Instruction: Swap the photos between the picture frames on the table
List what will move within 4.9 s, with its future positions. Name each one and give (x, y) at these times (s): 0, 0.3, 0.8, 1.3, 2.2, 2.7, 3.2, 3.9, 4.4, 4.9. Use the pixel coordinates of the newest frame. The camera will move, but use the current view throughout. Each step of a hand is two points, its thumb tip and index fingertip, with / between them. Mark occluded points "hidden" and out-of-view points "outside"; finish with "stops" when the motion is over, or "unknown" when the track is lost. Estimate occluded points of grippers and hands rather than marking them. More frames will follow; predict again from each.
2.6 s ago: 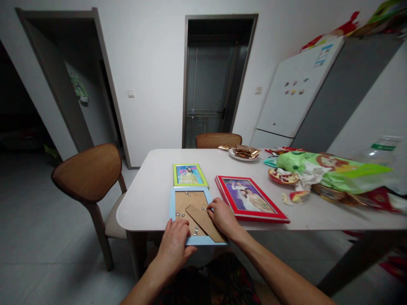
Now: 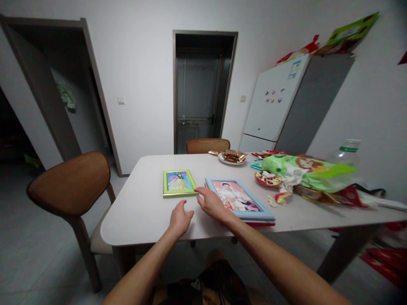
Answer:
lime green picture frame: (179, 183) (179, 182) (180, 210) (169, 199) (172, 216) (172, 217) (171, 217) (173, 218) (175, 220) (176, 221)
brown backing board with stand: hidden hidden hidden (169, 200) (167, 216) (167, 215) (166, 216) (168, 217) (170, 220) (172, 221)
photo of woman in yellow dress: (179, 182) (179, 181) (181, 209) hidden hidden hidden hidden hidden hidden hidden
left hand: (191, 211)/(188, 200) (177, 213)/(175, 200) (192, 241)/(196, 226) (172, 212)/(162, 195) (159, 241)/(152, 224) (164, 245)/(164, 237) (164, 245)/(163, 240) (165, 247)/(164, 239) (167, 249)/(166, 241) (168, 249)/(168, 241)
right hand: (198, 195)/(197, 189) (176, 198)/(177, 192) (203, 226)/(193, 218) (188, 209)/(185, 199) (182, 233)/(177, 221) (175, 233)/(171, 234) (171, 233)/(169, 232) (162, 211)/(164, 212) (173, 201)/(172, 202) (176, 203)/(171, 200)

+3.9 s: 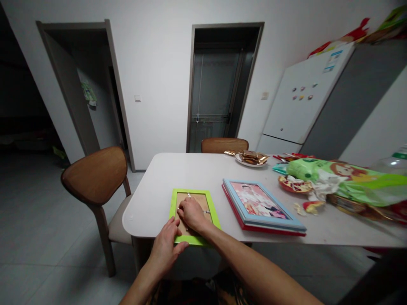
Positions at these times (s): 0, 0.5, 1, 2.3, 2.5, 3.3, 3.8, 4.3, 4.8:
lime green picture frame: (193, 216) (195, 219) (197, 219) (202, 218) (202, 218) (201, 214) (202, 208) (202, 216) (202, 217)
brown backing board with stand: (193, 215) (194, 218) (197, 219) (198, 205) (182, 205) (158, 215) (148, 212) stops
photo of woman in yellow dress: hidden hidden hidden hidden hidden (200, 213) (199, 203) (170, 210) (174, 214)
left hand: (184, 244)/(183, 236) (187, 246)/(185, 238) (188, 246)/(187, 238) (187, 223)/(185, 211) (166, 211)/(166, 201) (147, 217)/(147, 208) (213, 223)/(214, 207) (153, 220)/(153, 209) (157, 230)/(157, 222)
right hand: (180, 208)/(181, 209) (190, 199)/(189, 200) (193, 201)/(188, 198) (203, 212)/(200, 204) (197, 210)/(195, 200) (219, 210)/(218, 198) (214, 199)/(219, 186) (221, 215)/(218, 207) (218, 216)/(217, 208)

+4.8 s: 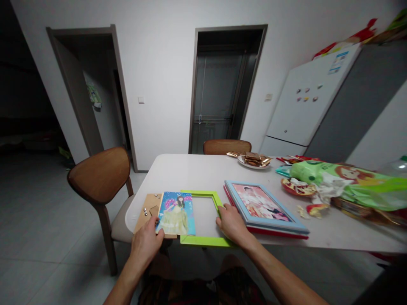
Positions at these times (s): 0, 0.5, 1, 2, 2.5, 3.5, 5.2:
brown backing board with stand: (149, 212) (149, 212) (149, 212) (149, 212) (149, 212) (157, 213) (207, 215)
photo of woman in yellow dress: (176, 213) (178, 212) (184, 201) (206, 213) (204, 212) (204, 216) hidden
left hand: (159, 229)/(159, 221) (177, 232)/(177, 215) (179, 207)/(181, 202) (194, 238)/(193, 221) (195, 238)/(196, 226) (145, 234)/(146, 219) (200, 247)/(198, 232)

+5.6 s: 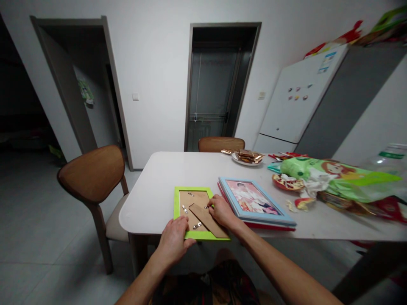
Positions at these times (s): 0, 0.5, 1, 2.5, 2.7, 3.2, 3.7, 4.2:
lime green picture frame: (198, 212) (196, 213) (196, 212) (196, 218) (196, 218) (197, 218) (195, 205) (239, 180)
left hand: (193, 242)/(191, 227) (192, 242)/(191, 227) (192, 241)/(191, 221) (191, 251)/(188, 227) (190, 250)/(187, 226) (192, 251)/(190, 229) (196, 230)/(200, 221) (228, 190)/(214, 178)
right hand: (211, 207)/(207, 208) (208, 216)/(201, 214) (202, 231)/(194, 232) (192, 195)/(193, 196) (192, 196)/(192, 196) (191, 194)/(192, 195) (216, 191)/(213, 189) (252, 188)/(246, 182)

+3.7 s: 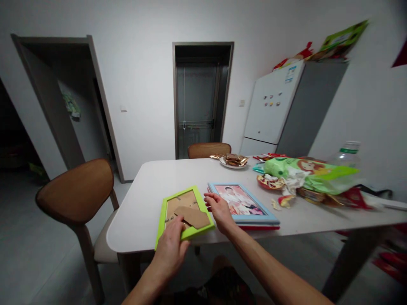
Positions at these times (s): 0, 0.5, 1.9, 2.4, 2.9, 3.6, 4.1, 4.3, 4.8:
light blue picture frame: (240, 201) (240, 201) (182, 197) (180, 185) stops
red picture frame: (250, 228) (250, 228) (186, 201) (181, 202) stops
lime green picture frame: (184, 215) (223, 186) (185, 181) (182, 182) (182, 182) (179, 183) (187, 205) (206, 215) (190, 237)
brown backing board with stand: (184, 213) hidden hidden hidden hidden hidden hidden (202, 215) (189, 235)
photo of woman in yellow dress: hidden (223, 185) (185, 180) (182, 181) (182, 181) (179, 182) (188, 204) hidden hidden
left hand: (186, 241)/(189, 231) (212, 198)/(200, 187) unknown
right hand: (204, 199)/(201, 197) (236, 193)/(231, 187) (196, 185)/(197, 187) (193, 178)/(195, 157) (189, 181)/(184, 178) (184, 196)/(183, 190) (196, 198)/(197, 188) (220, 198)/(217, 190) (208, 228)/(204, 214)

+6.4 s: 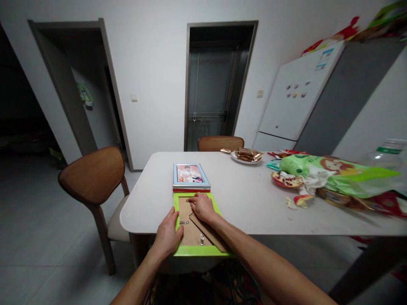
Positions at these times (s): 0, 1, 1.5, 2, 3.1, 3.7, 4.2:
lime green picture frame: (198, 223) (198, 223) (198, 222) (198, 223) (199, 224) (207, 217) (210, 222)
brown backing board with stand: (198, 222) (197, 222) (197, 221) (197, 222) (154, 219) stops
photo of woman in yellow dress: hidden hidden hidden hidden (198, 222) (203, 214) (173, 216)
left hand: (181, 226)/(180, 212) (179, 227)/(178, 212) (178, 225)/(179, 213) (178, 217)/(181, 216) (140, 215)/(140, 210) (209, 237)/(204, 212) (161, 221)/(157, 205)
right hand: (191, 202)/(188, 200) (204, 244)/(197, 238) (198, 230)/(192, 222) (196, 228)/(191, 221) (216, 215)/(215, 203) (217, 206)/(220, 191) (224, 209)/(224, 198)

